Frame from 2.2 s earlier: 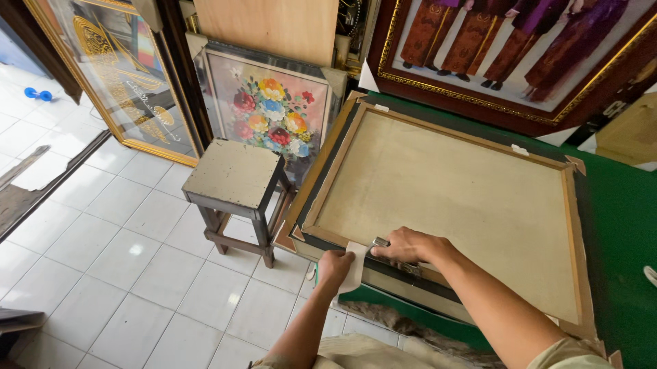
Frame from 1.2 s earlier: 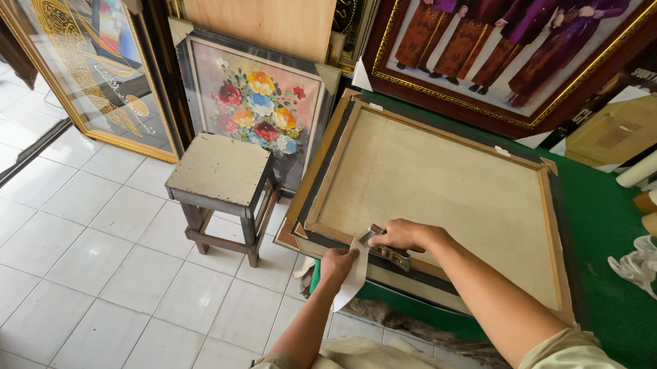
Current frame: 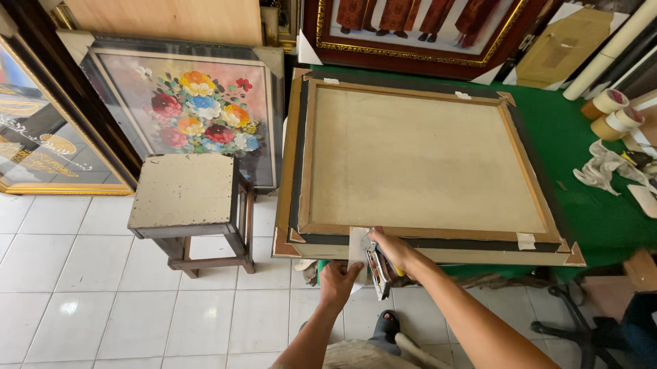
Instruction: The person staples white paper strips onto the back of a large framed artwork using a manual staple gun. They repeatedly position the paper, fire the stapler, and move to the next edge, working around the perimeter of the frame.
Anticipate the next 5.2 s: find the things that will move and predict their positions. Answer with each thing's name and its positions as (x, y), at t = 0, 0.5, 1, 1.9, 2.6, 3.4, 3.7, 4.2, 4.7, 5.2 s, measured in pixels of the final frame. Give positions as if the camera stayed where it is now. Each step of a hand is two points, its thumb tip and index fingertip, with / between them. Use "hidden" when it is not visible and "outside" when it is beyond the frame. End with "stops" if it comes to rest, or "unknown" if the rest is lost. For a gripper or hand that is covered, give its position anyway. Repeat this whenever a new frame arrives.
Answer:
metal staple gun with yellow handle: (378, 266) (381, 264) (368, 265) (539, 236) (595, 216) stops
long white paper strip: (357, 258) (359, 257) (355, 257) (366, 247) (365, 248) (365, 248) (362, 272) (363, 273) (367, 269) (482, 267)
small razor blade: hidden hidden hidden hidden hidden (374, 235) (382, 238) (394, 243) (406, 248) (492, 212)
left hand: (363, 263)/(345, 282) (364, 262)/(357, 275) (361, 263)/(350, 278) (473, 233)/(470, 238) (535, 196)/(524, 184) (340, 253)/(323, 259) (352, 252)/(341, 265) (348, 253)/(343, 271) (349, 254)/(346, 271) (448, 258)/(455, 274)
right hand: (369, 234)/(370, 252) (368, 230)/(364, 248) (353, 232)/(358, 267) (534, 229)/(524, 234) (555, 188)/(556, 189) (365, 236)/(365, 235) (357, 243)/(359, 246) (351, 243)/(358, 247) (398, 246)/(404, 248) (482, 213)/(480, 221)

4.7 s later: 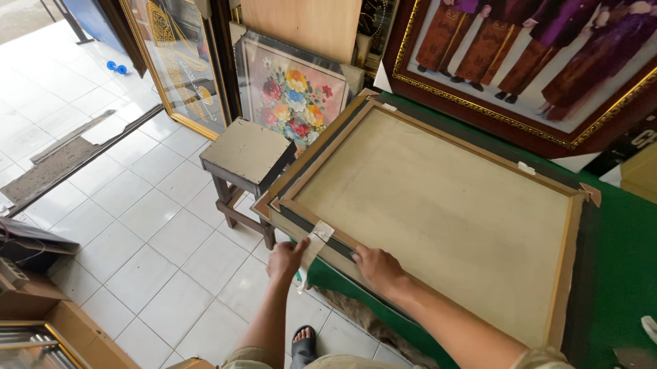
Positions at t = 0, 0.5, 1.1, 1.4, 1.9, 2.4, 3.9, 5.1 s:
metal staple gun with yellow handle: outside outside outside outside outside outside (646, 306) (575, 256)
long white paper strip: (311, 254) (411, 311) outside (610, 362) outside (559, 304) (571, 296) (562, 291)
small razor blade: (354, 256) (464, 274) (536, 283) (571, 287) (630, 294) stops
left hand: (309, 238)/(303, 254) (389, 289)/(389, 310) (553, 328)/(558, 352) (559, 335)/(573, 344) (559, 353)/(557, 353) (533, 291)/(528, 296) (549, 288)/(534, 302) (537, 279)/(522, 288)
right hand: (356, 257)/(363, 263) (462, 277)/(460, 285) (614, 302)/(626, 277) (585, 345)/(546, 298) (550, 327)/(526, 314) (536, 275)/(525, 261) (636, 302)/(622, 295) (579, 273)/(569, 255)

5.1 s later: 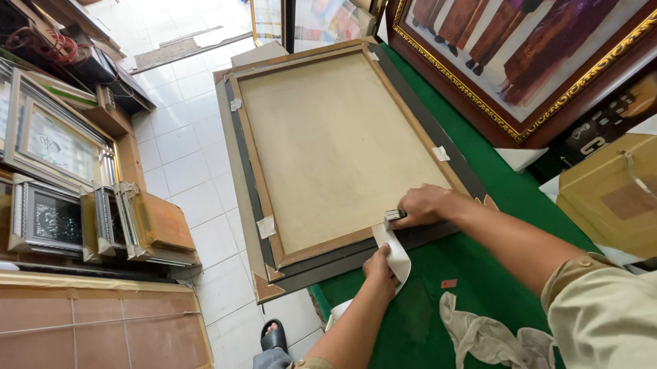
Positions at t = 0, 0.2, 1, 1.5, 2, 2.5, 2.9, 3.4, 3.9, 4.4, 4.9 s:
metal staple gun with yellow handle: (400, 216) (399, 214) (386, 217) (414, 240) (408, 234) (397, 252) (387, 242) (503, 268) stops
long white paper strip: (396, 258) (395, 256) (394, 256) (391, 254) (393, 255) (399, 280) (397, 277) (385, 262) (388, 267) stops
small razor blade: (449, 284) (449, 284) (449, 284) (449, 284) (449, 284) (449, 284) (449, 284) (449, 284) (416, 247) (415, 240) (413, 234)
left hand: (387, 242)/(383, 253) (388, 241)/(385, 249) (391, 242)/(387, 252) (397, 252)/(390, 257) (398, 257)/(391, 262) (399, 262)/(394, 264) (395, 263)/(392, 264) (388, 252)/(380, 265) (390, 250)/(386, 267) (392, 251)/(390, 266) (394, 253)/(390, 266)
right hand: (390, 229)/(409, 222) (389, 228)/(408, 223) (379, 228)/(396, 223) (395, 222)/(409, 240) (383, 223)/(413, 240) (369, 241)/(397, 250) (370, 232)/(399, 251) (455, 277)/(459, 254) (412, 255)/(409, 248) (377, 240)/(374, 240) (395, 235)/(396, 238)

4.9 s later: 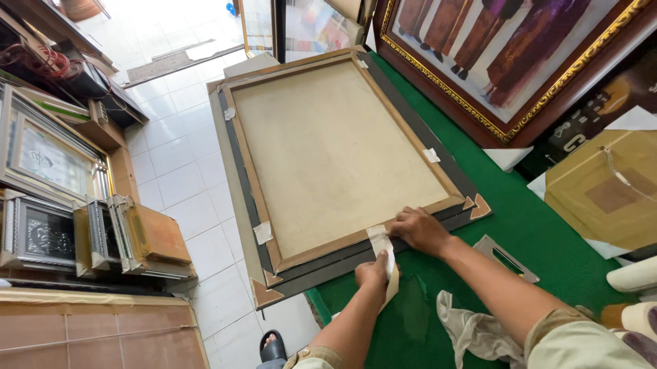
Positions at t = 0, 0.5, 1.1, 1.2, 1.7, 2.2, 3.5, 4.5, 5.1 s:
metal staple gun with yellow handle: (503, 259) (503, 259) (503, 259) (503, 259) (433, 223) (257, 153) (344, 132) (344, 132) (330, 123)
long white paper strip: (388, 266) (377, 312) (408, 284) (402, 283) (276, 254) (150, 210) (246, 57) (301, 95) (301, 96)
small razor blade: (409, 230) (406, 224) (431, 269) (426, 267) hidden hidden hidden (294, 105) (294, 105)
left hand: (391, 251)/(388, 264) (391, 303)/(386, 315) (427, 259)/(427, 265) (416, 258)/(418, 265) (276, 208)/(284, 212) (151, 181)/(160, 184) (260, 51)/(257, 58) (297, 91)/(305, 96) (299, 93)/(305, 97)
right hand: (392, 232)/(393, 236) (412, 227)/(413, 226) (430, 267)/(433, 261) (436, 276)/(442, 261) (413, 216)/(423, 232) (240, 150)/(272, 157) (267, 83)/(291, 71) (298, 115)/(309, 117) (321, 125)/(340, 131)

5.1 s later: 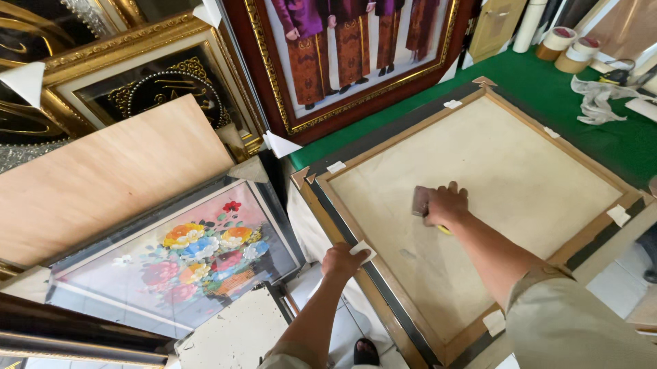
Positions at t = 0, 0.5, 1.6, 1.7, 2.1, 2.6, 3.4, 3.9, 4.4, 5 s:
metal staple gun with yellow handle: (427, 206) (401, 259) (391, 245) (390, 246) (379, 239) (378, 279) (363, 279) (362, 276) (358, 265) (432, 225)
left hand: (368, 251)/(352, 251) (374, 254)/(360, 258) (362, 258)/(342, 251) (362, 258)/(344, 252) (362, 257)/(339, 252) (358, 268)/(350, 261) (356, 268)/(352, 265) (363, 269)/(358, 266) (359, 269)/(355, 266) (360, 262)/(350, 266)
right hand: (427, 219)/(432, 198) (377, 261)/(396, 267) (374, 252)/(389, 255) (369, 254)/(388, 256) (363, 243)/(386, 252) (372, 257)/(370, 271) (359, 243)/(357, 268) (360, 239)/(355, 261) (346, 229)/(350, 258) (422, 236)/(433, 222)

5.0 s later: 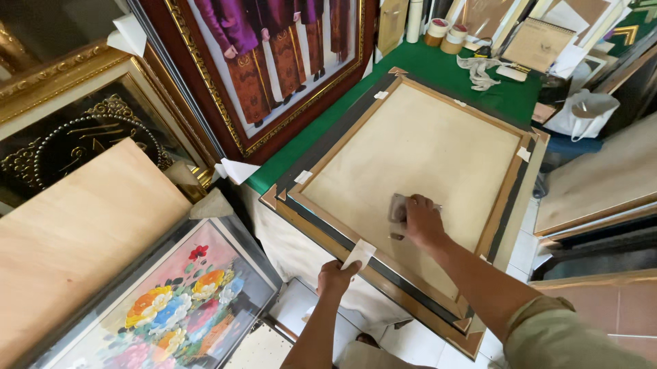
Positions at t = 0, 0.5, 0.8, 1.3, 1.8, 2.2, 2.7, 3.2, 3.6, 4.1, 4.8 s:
long white paper strip: (358, 257) (355, 258) (348, 260) (348, 261) (329, 308) (435, 319) (595, 299) (611, 168) (582, 116) (506, 102) hidden
small razor blade: (396, 237) (378, 232) (381, 239) (388, 252) (395, 267) hidden hidden hidden hidden hidden hidden
left hand: (360, 265)/(349, 272) (357, 265)/(345, 268) (356, 264)/(347, 269) (352, 263)/(343, 267) (328, 297)/(324, 305) (428, 268)/(423, 284) (566, 242)/(574, 251) (571, 166)/(576, 165) (527, 108)/(530, 108) (479, 89)/(463, 97) (467, 183)/(451, 194)
right hand: (403, 222)/(406, 207) (377, 234)/(378, 232) (354, 247)/(353, 244) (360, 251)/(359, 255) (396, 270)/(394, 272) (441, 285)/(444, 287) (608, 246)/(603, 247) (618, 143)/(613, 142) (561, 82)/(555, 83) (478, 78)/(473, 81) (472, 160)/(461, 165)

